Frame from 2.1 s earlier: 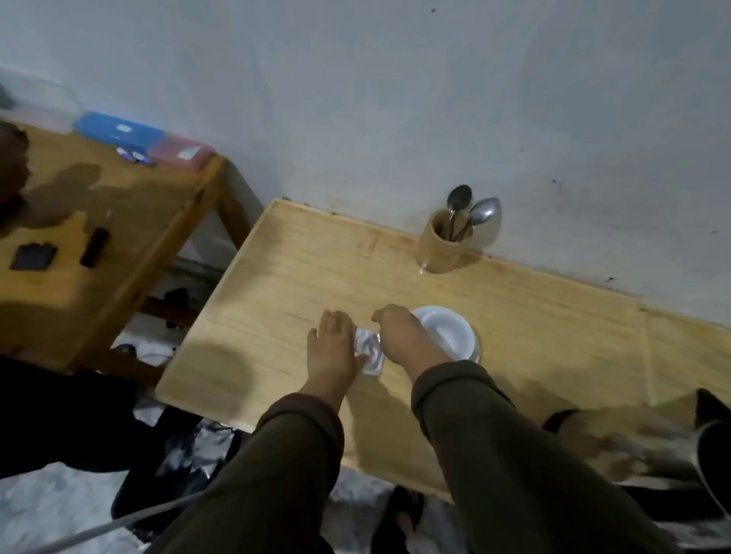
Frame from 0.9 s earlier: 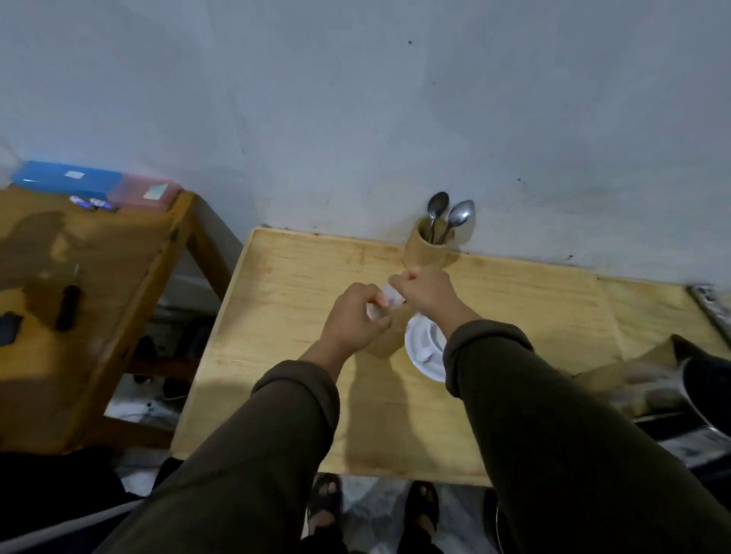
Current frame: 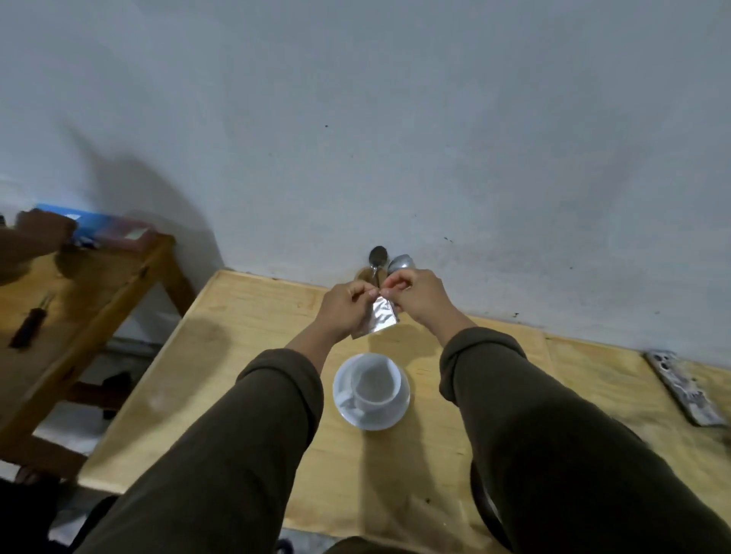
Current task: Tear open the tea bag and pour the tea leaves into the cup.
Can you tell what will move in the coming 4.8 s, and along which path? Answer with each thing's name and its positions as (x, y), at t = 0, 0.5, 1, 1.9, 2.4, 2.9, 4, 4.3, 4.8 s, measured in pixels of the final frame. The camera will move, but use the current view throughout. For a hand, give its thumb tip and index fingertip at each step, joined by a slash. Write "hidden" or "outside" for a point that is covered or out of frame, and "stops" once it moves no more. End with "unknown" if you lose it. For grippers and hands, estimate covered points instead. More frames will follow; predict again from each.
silver foil tea sachet: (377, 316) (372, 333) (357, 333) (367, 366) (374, 362) (372, 359) (379, 353) (363, 336) (318, 378)
left hand: (374, 291)/(379, 298) (367, 307)/(374, 321) (350, 311)/(359, 324) (365, 352)/(361, 360) (364, 326)/(365, 359) (369, 329)/(365, 352) (364, 353)/(362, 348) (343, 346)/(341, 339) (304, 384)/(301, 384)
right hand: (382, 296)/(381, 292) (377, 309)/(375, 307) (375, 348)/(375, 346) (374, 377)/(373, 373) (386, 366)/(391, 382) (386, 368)/(392, 375) (388, 361)/(404, 325) (368, 339)/(377, 321) (329, 361)/(326, 356)

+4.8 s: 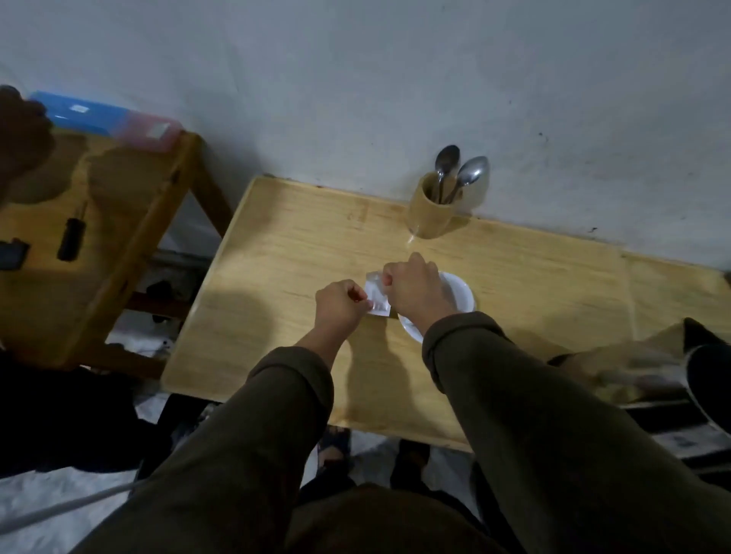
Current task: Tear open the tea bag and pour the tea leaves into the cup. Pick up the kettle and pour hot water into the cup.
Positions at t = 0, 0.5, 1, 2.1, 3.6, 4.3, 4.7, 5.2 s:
steel electric kettle with black handle: (662, 394) (662, 394) (662, 394) (623, 380) (553, 321) (560, 323) (558, 326) (560, 330)
left hand: (370, 302)/(367, 302) (361, 310)/(358, 306) (394, 323)/(390, 314) (452, 340)/(429, 332) (415, 308)/(402, 315) (419, 313)/(403, 317) stops
right hand: (397, 279)/(392, 273) (389, 285)/(387, 282) (455, 272)/(448, 266) outside (603, 266)/(591, 250) (596, 255)/(585, 238) stops

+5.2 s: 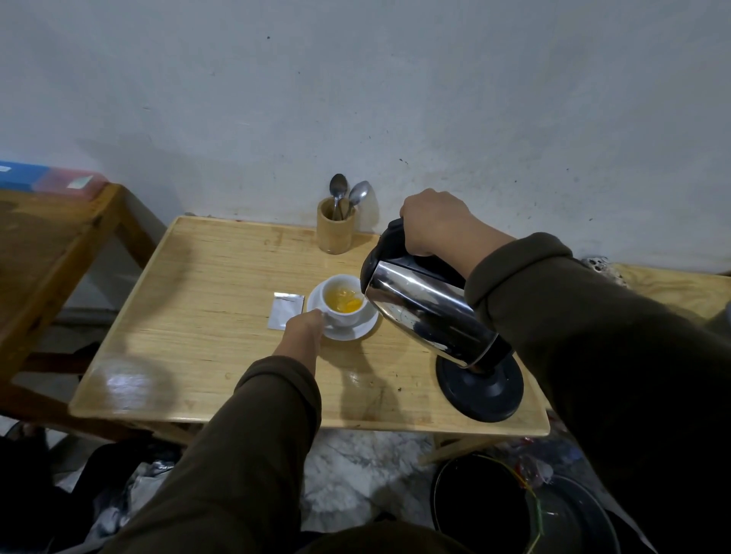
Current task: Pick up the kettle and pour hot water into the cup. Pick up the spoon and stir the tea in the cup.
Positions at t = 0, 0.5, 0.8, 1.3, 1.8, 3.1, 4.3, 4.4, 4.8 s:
steel electric kettle with black handle: (431, 303) (430, 307) (436, 314) (488, 325) (516, 351) (528, 333) stops
shiny metal spoon: (351, 204) (351, 204) (351, 204) (351, 204) (351, 204) (351, 204) (354, 208) (354, 206) (357, 165)
left hand: (324, 311)/(316, 320) (322, 309)/(317, 320) (316, 314)/(313, 326) (335, 326)/(328, 339) (342, 327)/(324, 328) (308, 302)/(306, 308) (317, 311)/(305, 311) (314, 313)/(308, 311) (321, 306)/(312, 313)
right hand: (418, 231)/(413, 223) (426, 237)/(421, 230) (460, 256)/(452, 250) (547, 332)/(551, 328) (574, 375)/(579, 369) (379, 293)/(377, 285) (350, 203)/(350, 206) (351, 198)/(350, 205) (355, 156)/(349, 168)

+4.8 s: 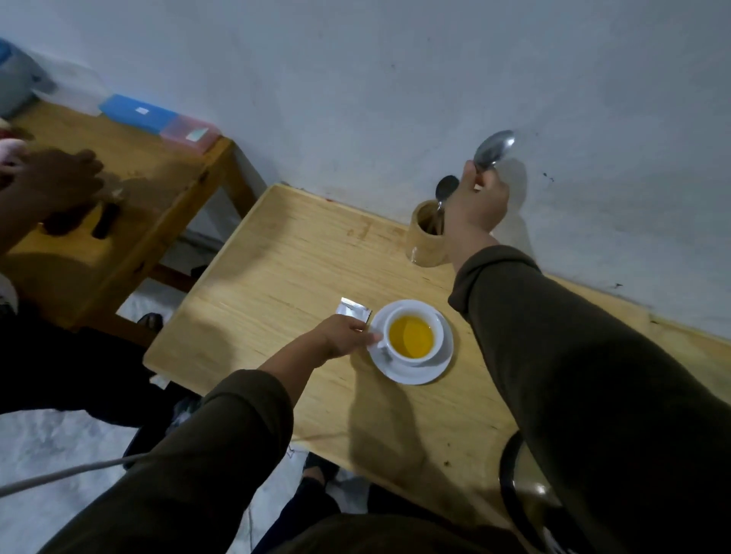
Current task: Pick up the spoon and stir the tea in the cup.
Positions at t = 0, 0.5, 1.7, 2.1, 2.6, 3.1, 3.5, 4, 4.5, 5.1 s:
shiny metal spoon: (474, 175) (437, 298) (429, 329) (421, 335) (412, 332) (411, 330) (419, 318) (418, 317) (422, 316) (414, 321)
right hand: (474, 163)/(462, 177) (438, 301)/(434, 322) (445, 313)/(438, 308) (436, 316)/(425, 320) (426, 316)/(415, 321) (426, 315)/(414, 318) (430, 310)/(419, 308) (425, 311)/(414, 309) (427, 311)/(416, 308) (422, 316)/(411, 314)

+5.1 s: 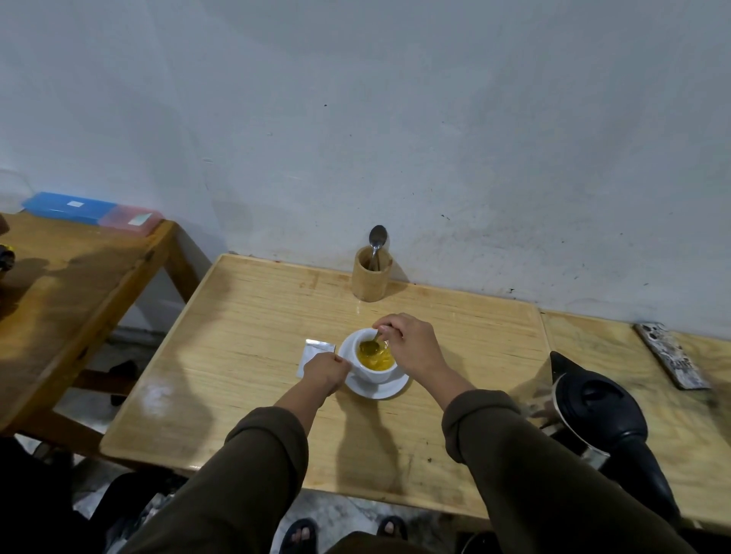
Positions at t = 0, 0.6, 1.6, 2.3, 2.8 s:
shiny metal spoon: (378, 334) (380, 332) (407, 403) (426, 391) (422, 391)
right hand: (385, 326)/(375, 328) (386, 325)/(377, 325) (423, 440)/(425, 428) (427, 425)/(423, 417) (420, 420)/(418, 418)

